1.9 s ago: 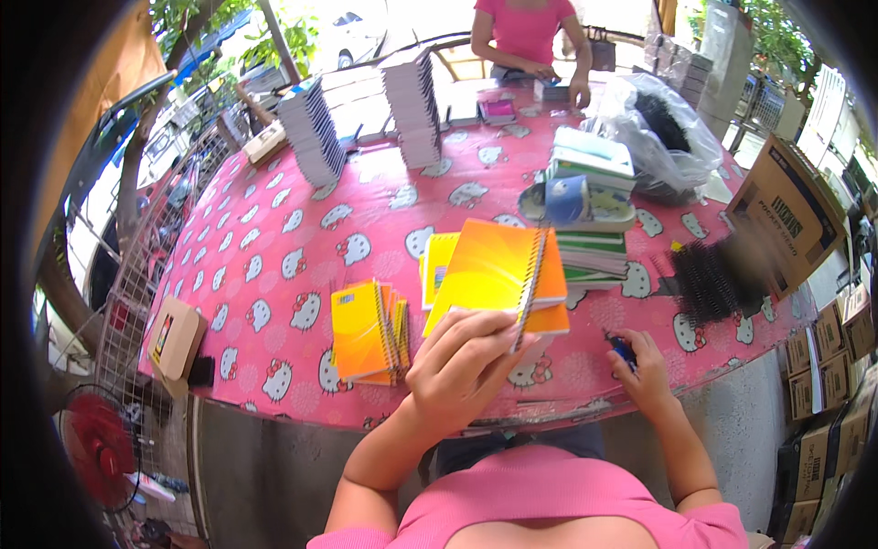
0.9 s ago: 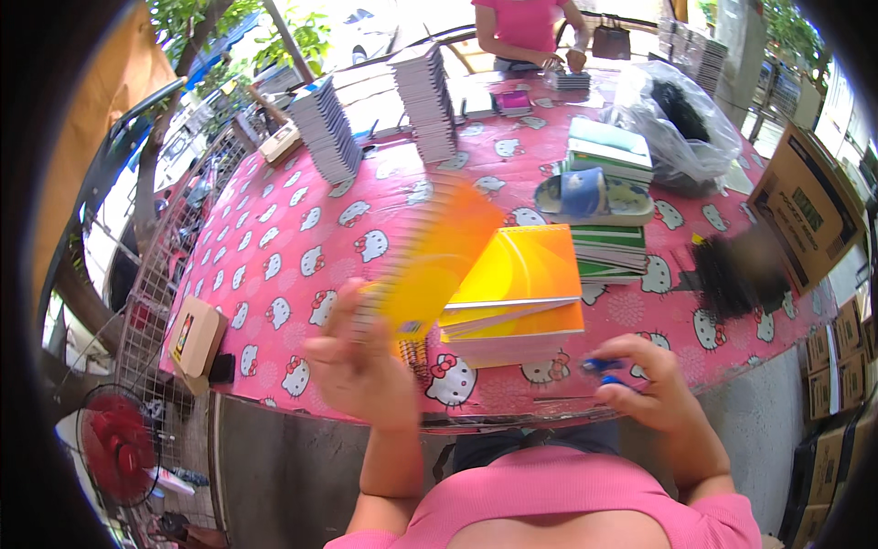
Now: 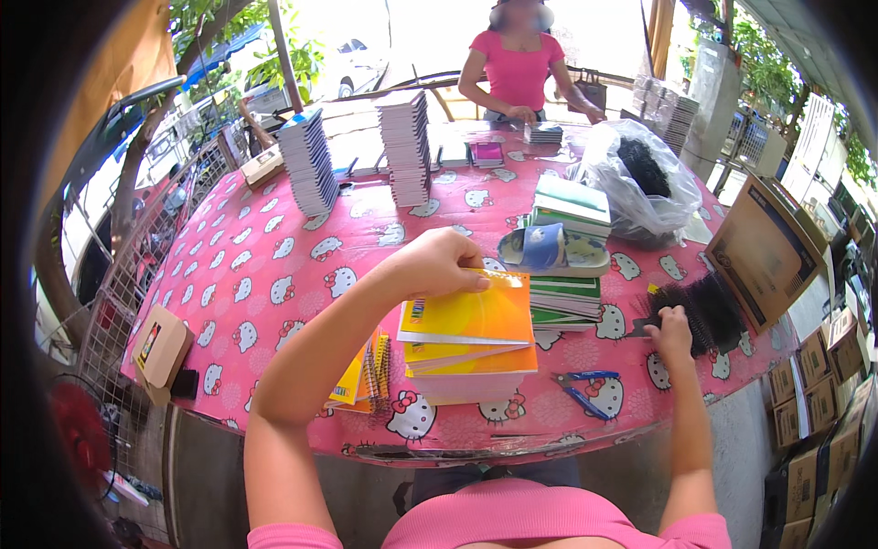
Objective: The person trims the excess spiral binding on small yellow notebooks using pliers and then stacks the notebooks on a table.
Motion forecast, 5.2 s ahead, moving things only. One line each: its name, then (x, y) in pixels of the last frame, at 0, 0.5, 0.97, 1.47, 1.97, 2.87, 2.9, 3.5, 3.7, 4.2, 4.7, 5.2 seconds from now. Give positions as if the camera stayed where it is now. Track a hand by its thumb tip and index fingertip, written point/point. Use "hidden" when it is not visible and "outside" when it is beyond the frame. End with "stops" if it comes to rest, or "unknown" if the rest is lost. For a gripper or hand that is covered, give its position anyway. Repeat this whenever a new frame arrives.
blue-handled pliers: (582, 388) (582, 388) (582, 388) (582, 388) (582, 388) (582, 388) (582, 388) (582, 388) (582, 388) (582, 388) (582, 383) (526, 413)
blue slipper: (553, 251) (553, 251) (553, 251) (553, 251) (553, 251) (559, 216) (567, 203) (531, 234) (516, 229) (550, 250) stops
yellow-orange notebook: (466, 310) (475, 293) (476, 306) (477, 306) (481, 310) (485, 312) (486, 313) (486, 311) (492, 307) (487, 297) (469, 320) (470, 329)
black spiral coil: hidden (647, 321) (623, 309) (573, 285) (570, 287) (566, 301) (567, 303) (523, 290) (500, 282) (493, 280) (503, 322) (509, 338)
left hand: (482, 284)/(472, 276) (468, 282)/(471, 250) (489, 292)/(476, 268) (490, 292)/(480, 268) (493, 295)/(485, 265) (500, 306)/(479, 280) (501, 308)/(479, 282) (458, 291)/(442, 258) (440, 290)/(424, 258) (443, 291)/(425, 265) (488, 373)/(474, 362) (484, 387)/(485, 378)
right hand: (653, 327)/(660, 319) (639, 304)/(645, 290) (559, 346)/(540, 279) (553, 302)/(541, 278) (538, 295)/(545, 271) (583, 246)/(593, 223) (588, 239)/(593, 213) (561, 245)/(539, 210) (543, 247)/(518, 209) (570, 273)/(582, 251) (570, 403)/(580, 374) (543, 422)/(527, 406)

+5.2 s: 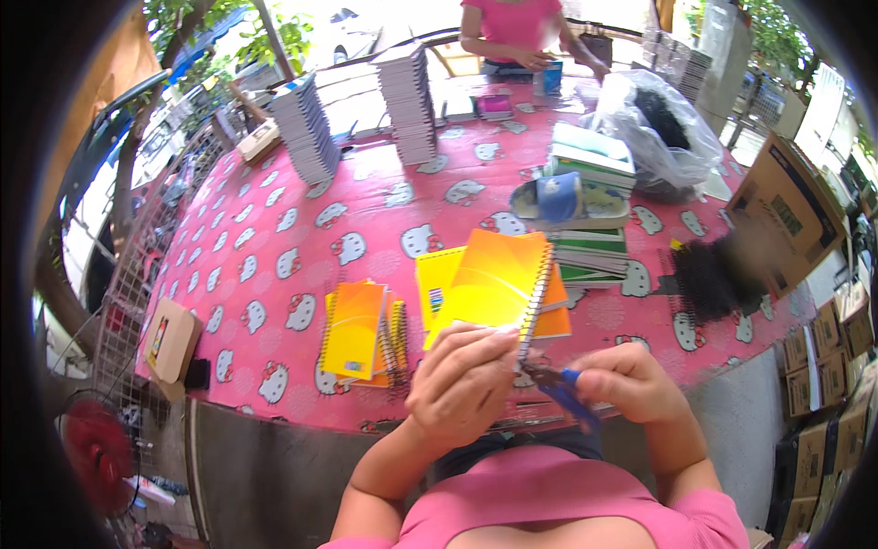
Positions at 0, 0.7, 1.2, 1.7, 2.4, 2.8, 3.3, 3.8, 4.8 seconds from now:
blue-handled pliers: (558, 386) (631, 366) stops
stack of yellow spiral notebooks: (366, 340) (366, 340) (368, 330) (348, 394) (703, 374) (707, 372) (701, 370) stops
yellow-orange notebook: (491, 292) (369, 337) (374, 324) hidden hidden hidden hidden hidden hidden
left hand: (511, 357)/(512, 349) (368, 299)/(375, 261) (343, 301)/(361, 307) (339, 416)/(336, 380) (667, 427)/(677, 318) (678, 407)/(693, 314) (677, 397)/(699, 315) (686, 394)/(705, 315) (679, 396)/(703, 316)
right hand: (576, 394)/(556, 375) (567, 422)/(560, 386) (384, 338)/(403, 329) (367, 432)/(375, 350) (658, 429)/(726, 377) (659, 419)/(730, 379) (666, 401)/(732, 375) (675, 410)/(733, 372) (726, 398)/(762, 335)

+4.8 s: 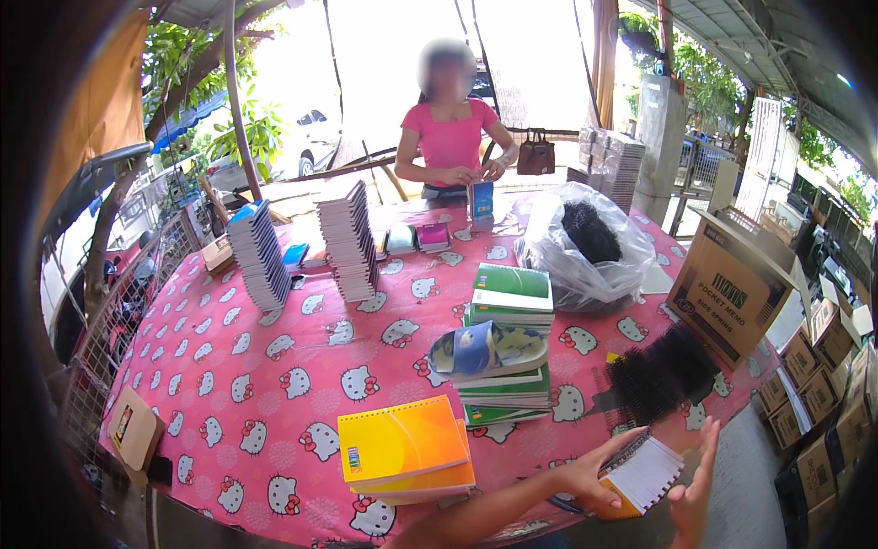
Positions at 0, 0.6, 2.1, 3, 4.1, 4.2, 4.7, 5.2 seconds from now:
stack of yellow spiral notebooks: (639, 475) (640, 478) (269, 483) (283, 468) stops
left hand: (617, 505)/(641, 424) (609, 512)/(635, 430) (250, 453)/(264, 441) (254, 417)/(220, 386) (375, 427)/(363, 393) (398, 420)/(389, 396) (413, 418)/(404, 409) (417, 417)/(411, 409)
right hand: (664, 501)/(707, 426) (602, 511)/(670, 461) (256, 479)/(309, 427) (430, 409)/(435, 388) (416, 422)/(443, 396) (415, 430)/(442, 398) (609, 388)/(618, 382) (614, 362)/(612, 348)

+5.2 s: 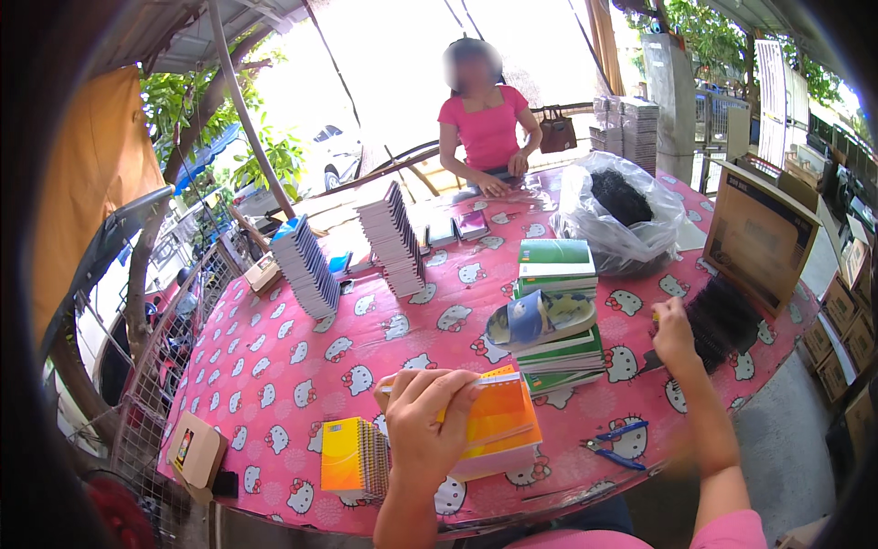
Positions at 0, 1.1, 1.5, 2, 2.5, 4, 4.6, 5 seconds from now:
blue-handled pliers: (613, 443) (613, 443) (613, 443) (613, 443) (613, 443) (613, 443) (613, 443) (588, 455)
blue slipper: (540, 320) (540, 320) (540, 320) (540, 320) (540, 320) (477, 322) (530, 327) (530, 327)
yellow-orange notebook: (473, 405) (471, 407) (471, 408) (470, 407) (473, 409) (478, 407) (437, 390) (459, 413)
black spiral coil: (658, 327) (558, 391) (555, 386) (547, 386) (540, 390) (469, 382) (472, 392) (489, 410)
left hand: (475, 386)/(469, 379) (488, 399)/(473, 388) (488, 396)/(475, 384) (487, 400)/(475, 383) (482, 407)/(468, 383) (420, 400)/(398, 373) (464, 464)/(449, 458) (488, 457)/(473, 452)
right hand: (655, 320)/(651, 306) (524, 387)/(516, 378) (531, 394)/(521, 374) (519, 394)/(524, 372) (532, 349)/(526, 340) (515, 332)/(490, 305) (590, 402)/(603, 357) (579, 475)/(588, 435)

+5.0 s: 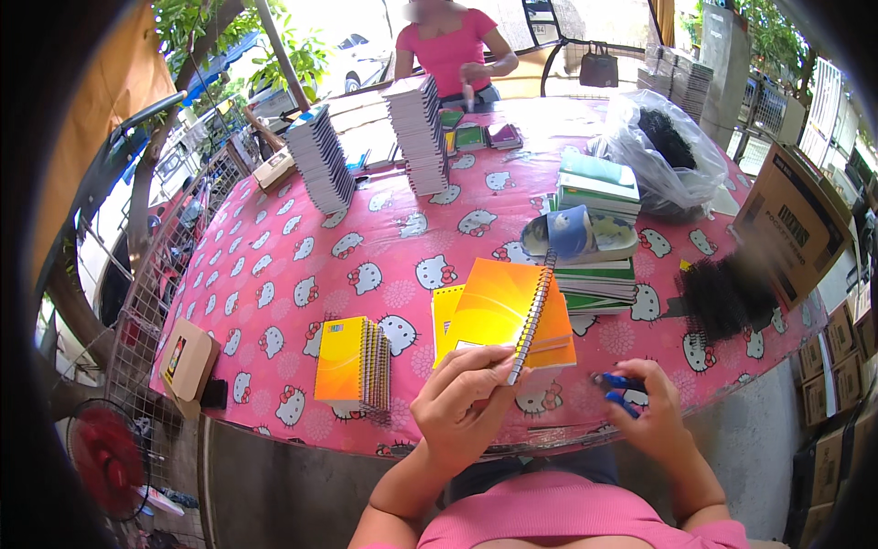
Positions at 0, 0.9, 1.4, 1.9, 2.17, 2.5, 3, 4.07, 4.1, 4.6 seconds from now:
yellow-orange notebook: (494, 316) (337, 356) stops
yellow-orange notebook: (450, 316) (450, 316) (507, 317) (514, 310) (520, 316) (527, 313) (519, 308) (521, 317) stops
black spiral coil: hidden hidden hidden hidden hidden hidden (621, 258) (605, 293) (605, 292) (632, 293)
left hand: (521, 373)/(510, 363) (309, 380)/(307, 389) (289, 377)/(277, 371) (469, 329)/(457, 276) (503, 308)/(502, 268) (525, 297)/(519, 278) (526, 292)/(518, 267) (528, 306)/(526, 278) stops
right hand: (602, 411)/(620, 368) (621, 392)/(633, 370) (532, 306)/(533, 275) (533, 316)/(555, 280) (528, 330)/(546, 294) (684, 289)/(699, 282) (639, 269)/(636, 244) (576, 296)/(580, 272) (577, 296)/(580, 272) (613, 234)/(616, 202)

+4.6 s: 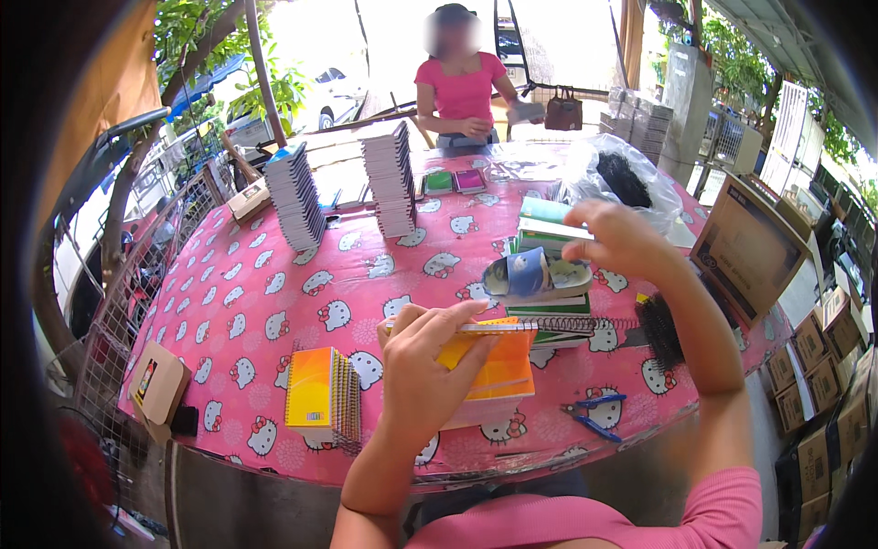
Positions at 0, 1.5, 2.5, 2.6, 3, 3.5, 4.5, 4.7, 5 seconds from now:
blue-handled pliers: (591, 413) (591, 413) (541, 420) (531, 438) (583, 407) stops
blue slipper: (536, 277) (506, 242) (534, 273) stops
yellow-orange notebook: (477, 349) (484, 336) (468, 357) (470, 364) (281, 366) (318, 389) stops
yellow-orange notebook: (494, 379) (494, 379) (494, 379) (494, 379) (494, 379) (467, 356) (490, 355) (483, 356) (473, 354)
black spiral coil: (576, 324) (483, 315) (504, 362) (508, 369) hidden hidden hidden hidden hidden
black spiral coil: hidden hidden hidden hidden hidden hidden hidden (652, 312) (575, 295)
left hand: (488, 340)/(480, 310) (427, 342)/(412, 316) (495, 409)/(488, 406) (497, 414)/(493, 414) (227, 375)/(218, 364) (338, 362)/(339, 334) (497, 342)/(495, 326) (492, 345)/(492, 327) (486, 344)/(480, 326)
right hand: (562, 273)/(565, 245) (539, 271)/(536, 248) (531, 443)/(535, 403) (542, 444)/(533, 425) (580, 413)/(594, 390) (498, 339)/(504, 315) (644, 326)/(655, 317) (660, 311)/(656, 304) (597, 310)/(585, 286)

